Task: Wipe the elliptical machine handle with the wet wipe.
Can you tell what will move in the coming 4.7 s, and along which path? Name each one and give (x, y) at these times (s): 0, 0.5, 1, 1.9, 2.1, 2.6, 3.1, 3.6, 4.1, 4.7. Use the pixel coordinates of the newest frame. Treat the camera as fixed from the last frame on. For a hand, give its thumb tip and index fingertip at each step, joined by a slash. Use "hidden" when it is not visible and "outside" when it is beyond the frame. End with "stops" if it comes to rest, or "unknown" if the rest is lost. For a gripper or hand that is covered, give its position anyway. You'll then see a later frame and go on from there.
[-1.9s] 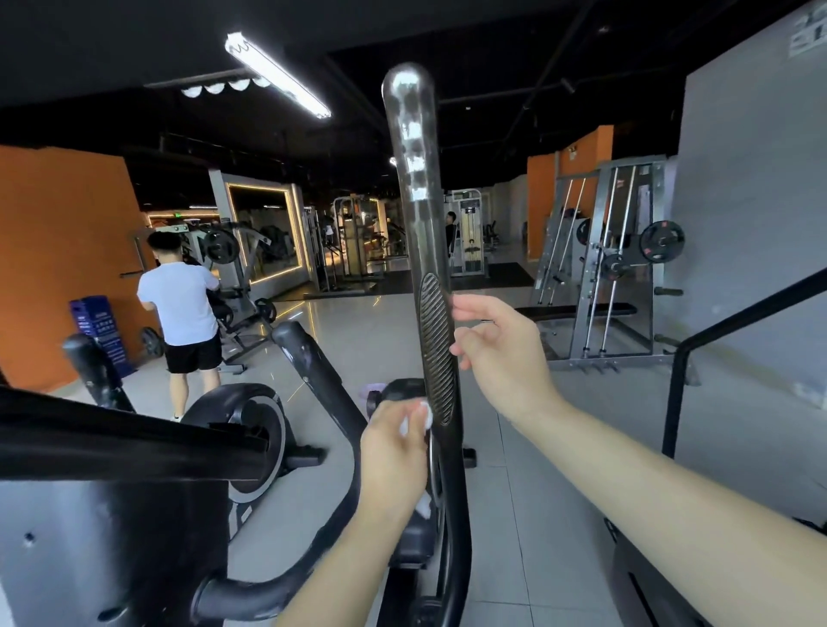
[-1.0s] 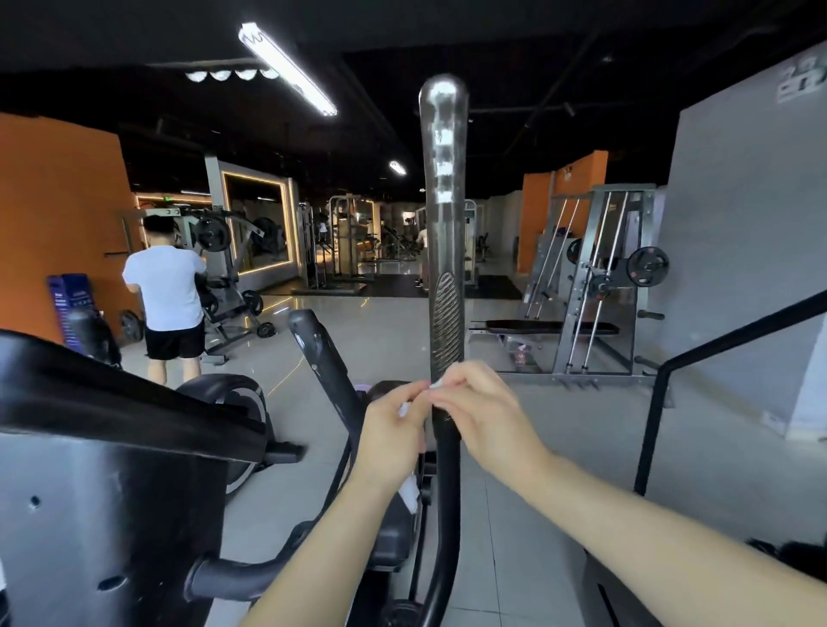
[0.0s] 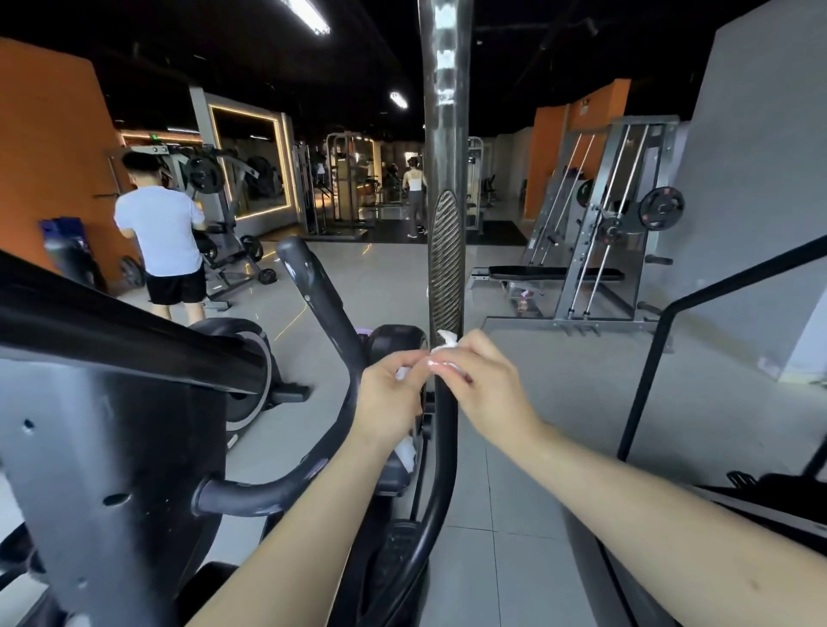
small crumpled white wet wipe: (445, 344) (445, 378) (441, 395) (442, 458) (448, 430) (437, 481) (398, 586) outside outside outside
long bunched white wipe: (406, 451) (403, 468) (407, 484) hidden hidden hidden hidden outside outside outside
left hand: (429, 357)/(436, 357) (421, 382)/(435, 375) (426, 396)/(424, 400) (442, 463)/(444, 471) (460, 437)/(446, 459) (442, 491)/(441, 504) (389, 614)/(386, 608) outside outside outside
right hand: (438, 365)/(432, 362) (436, 396)/(433, 392) (460, 402)/(463, 403) (473, 434)/(453, 409) (470, 429)/(453, 412) (469, 461)/(455, 447) (461, 507)/(450, 475) (403, 599)/(398, 576) outside outside

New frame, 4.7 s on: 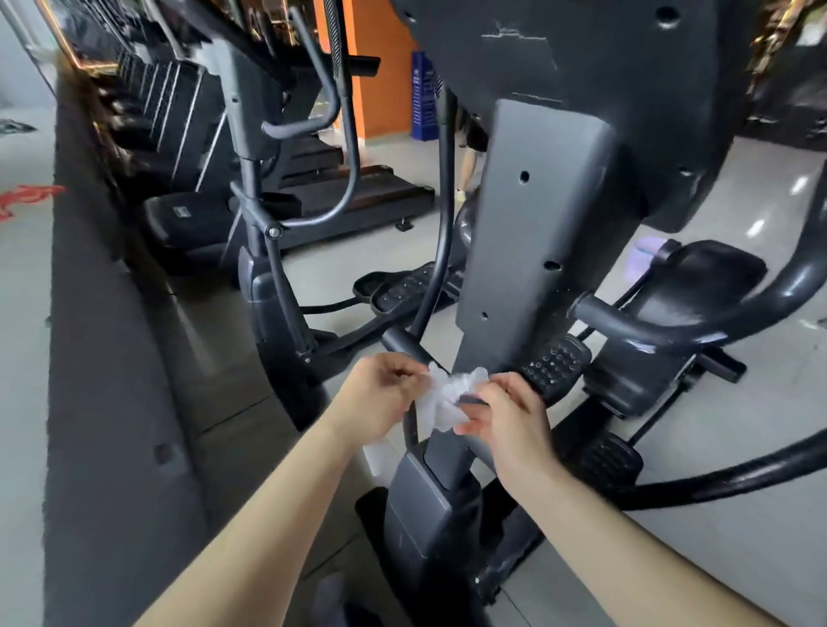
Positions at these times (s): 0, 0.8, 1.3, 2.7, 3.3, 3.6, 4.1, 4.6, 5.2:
small crumpled white wet wipe: (447, 396) (372, 252) (397, 189) outside outside outside outside outside outside
long bunched white wipe: (376, 456) (326, 275) (353, 213) (413, 14) (415, 10) (408, 12) (408, 15) (408, 25) (415, 31)
left hand: (424, 375)/(425, 382) (367, 239)/(367, 240) (391, 181)/(391, 182) outside outside outside outside outside outside
right hand: (476, 387)/(479, 394) (382, 257)/(383, 246) (405, 198)/(410, 184) outside outside outside outside outside outside

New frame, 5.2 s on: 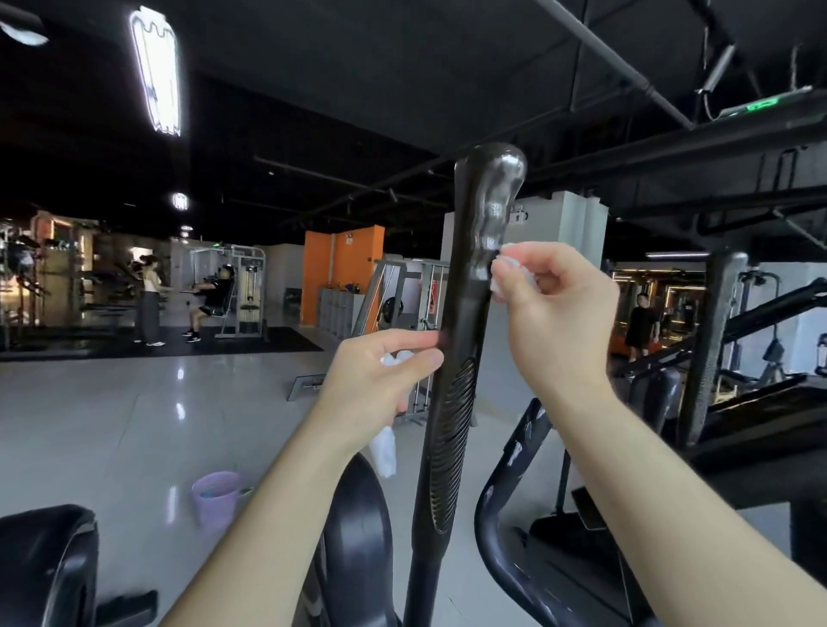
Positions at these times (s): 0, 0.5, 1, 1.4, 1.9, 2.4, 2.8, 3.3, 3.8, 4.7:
small crumpled white wet wipe: (501, 275) (491, 303) (491, 287) (482, 339) (515, 353) (482, 360) (501, 363) (498, 396) (487, 369) (479, 350)
long bunched white wipe: (384, 449) (387, 450) (394, 464) (400, 470) (415, 484) (430, 485) (438, 487) (437, 487) (430, 486) (419, 487)
left hand: (433, 347)/(441, 330) (434, 349)/(444, 334) (431, 351)/(444, 336) (432, 353)/(441, 338) (443, 361)/(445, 345) (450, 360)/(459, 350) (454, 363)/(472, 352) (452, 364)/(465, 350) (447, 365)/(459, 352) (440, 365)/(440, 351)
right hand: (506, 263)/(503, 257) (494, 300)/(492, 298) (493, 286)/(490, 282) (483, 332)/(482, 322) (523, 357)/(521, 344) (483, 364)/(481, 354) (497, 360)/(504, 349) (502, 392)/(499, 385) (484, 377)/(481, 358) (482, 339)/(485, 333)

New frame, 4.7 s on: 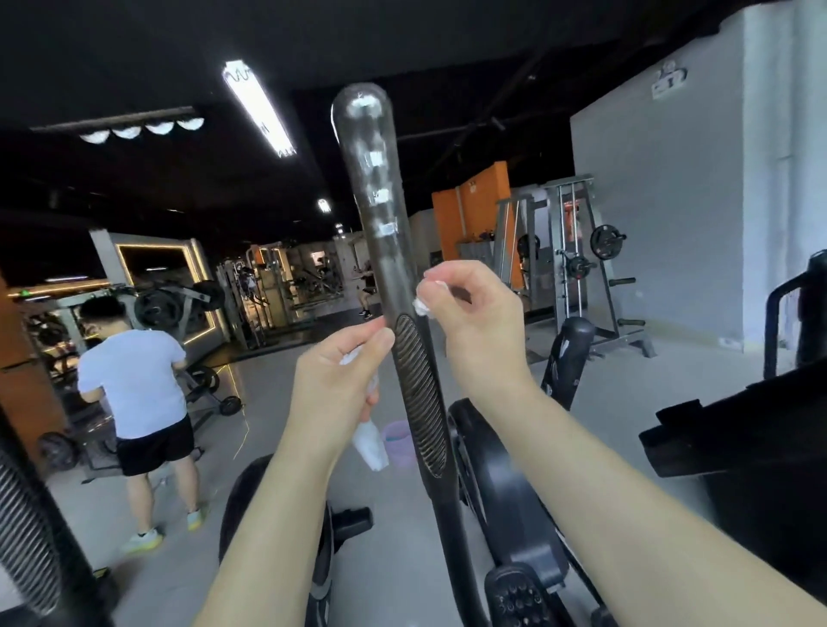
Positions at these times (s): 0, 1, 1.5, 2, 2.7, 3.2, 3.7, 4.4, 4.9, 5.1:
small crumpled white wet wipe: (423, 304) (450, 419) (435, 424) (381, 271) (352, 218) (337, 209) (330, 147) (361, 254) (378, 304) (385, 343)
long bunched white wipe: (370, 442) (375, 493) (368, 507) (360, 446) (343, 407) (337, 359) (353, 365) (372, 371) (370, 412) (366, 452)
left hand: (381, 328)/(387, 313) (394, 386)/(400, 372) (398, 403)/(401, 389) (375, 333)/(380, 321) (351, 284)/(355, 269) (340, 216)/(334, 196) (329, 147)/(345, 150) (360, 260)/(363, 245) (379, 306)/(376, 304) (386, 340)/(383, 348)
right hand: (424, 292)/(425, 285) (456, 414)/(446, 405) (444, 421)/(440, 417) (391, 286)/(372, 279) (377, 232)/(358, 238) (364, 209)/(343, 210) (410, 183)/(382, 163) (438, 291)/(412, 273) (445, 314)/(423, 303) (447, 327)/(428, 314)

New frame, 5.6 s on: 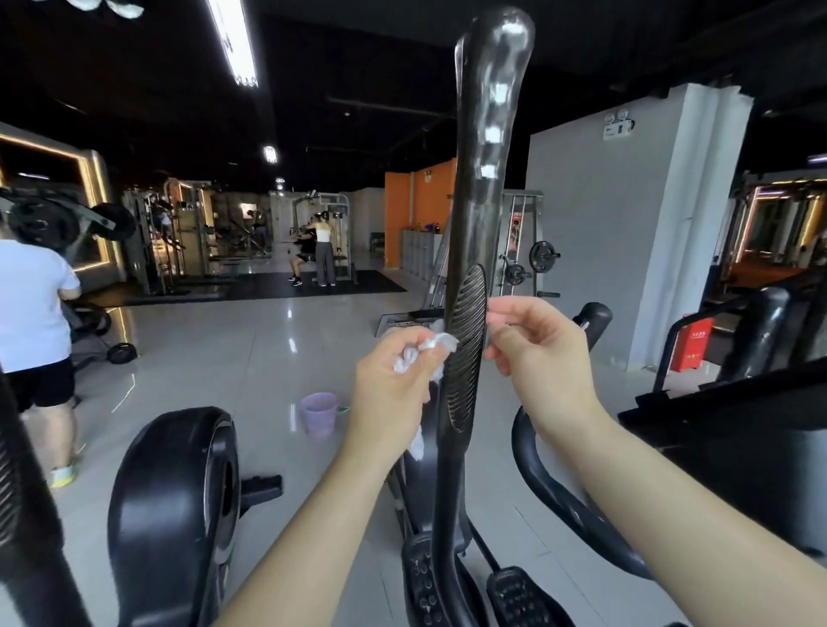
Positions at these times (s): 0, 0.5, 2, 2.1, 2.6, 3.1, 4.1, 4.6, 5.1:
small crumpled white wet wipe: (441, 346) (441, 420) (474, 449) (477, 437) (450, 462) (473, 453) (447, 470) (441, 565) outside
long bunched white wipe: (416, 442) (409, 515) (399, 525) (397, 522) (397, 527) (400, 534) (399, 585) outside outside
left hand: (443, 344)/(441, 348) (441, 419)/(436, 426) (442, 417)/(453, 397) (441, 416)/(451, 399) (436, 423)/(448, 401) (434, 428)/(444, 411) (429, 482)/(435, 481) (425, 532)/(431, 524) (452, 621)/(443, 607)
right hand: (498, 326)/(488, 310) (493, 371)/(482, 359) (482, 456)/(469, 467) (480, 442)/(466, 446) (452, 464)/(461, 475) (480, 455)/(474, 464) (449, 482)/(458, 473) (442, 565)/(441, 559) outside

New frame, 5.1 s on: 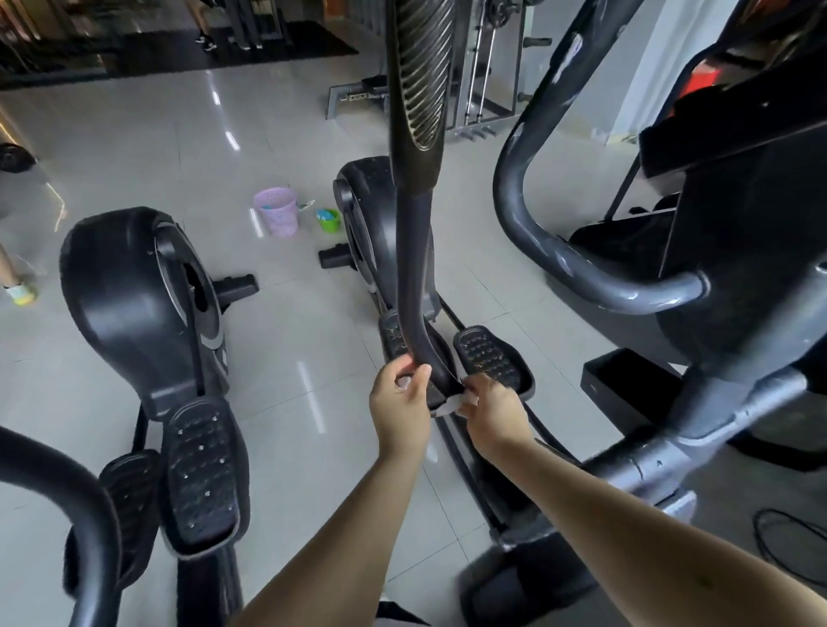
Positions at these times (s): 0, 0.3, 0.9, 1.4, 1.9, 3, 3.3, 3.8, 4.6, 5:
small crumpled white wet wipe: (448, 405) (498, 443) (429, 370) (431, 197) (396, 322) (326, 218) (346, 194) (419, 167) (447, 163) (436, 160)
long bunched white wipe: (429, 450) (446, 471) (402, 433) (390, 448) (373, 471) (286, 248) (281, 203) (358, 155) (406, 146) (454, 134)
left hand: (425, 367)/(416, 357) (441, 389)/(433, 380) (404, 348)/(409, 353) (379, 288)/(403, 291) (401, 352)/(401, 344) (328, 195)/(332, 201) (340, 171)/(342, 171) (406, 160)/(417, 158) (438, 150)/(475, 124) (432, 140)/(442, 147)
right hand: (467, 404)/(464, 387) (527, 438)/(517, 420) (438, 372)/(441, 369) (436, 199)/(439, 194) (408, 321)/(392, 351) (320, 216)/(322, 218) (358, 199)/(353, 202) (418, 173)/(423, 172) (460, 161)/(472, 177) (441, 160)/(460, 170)

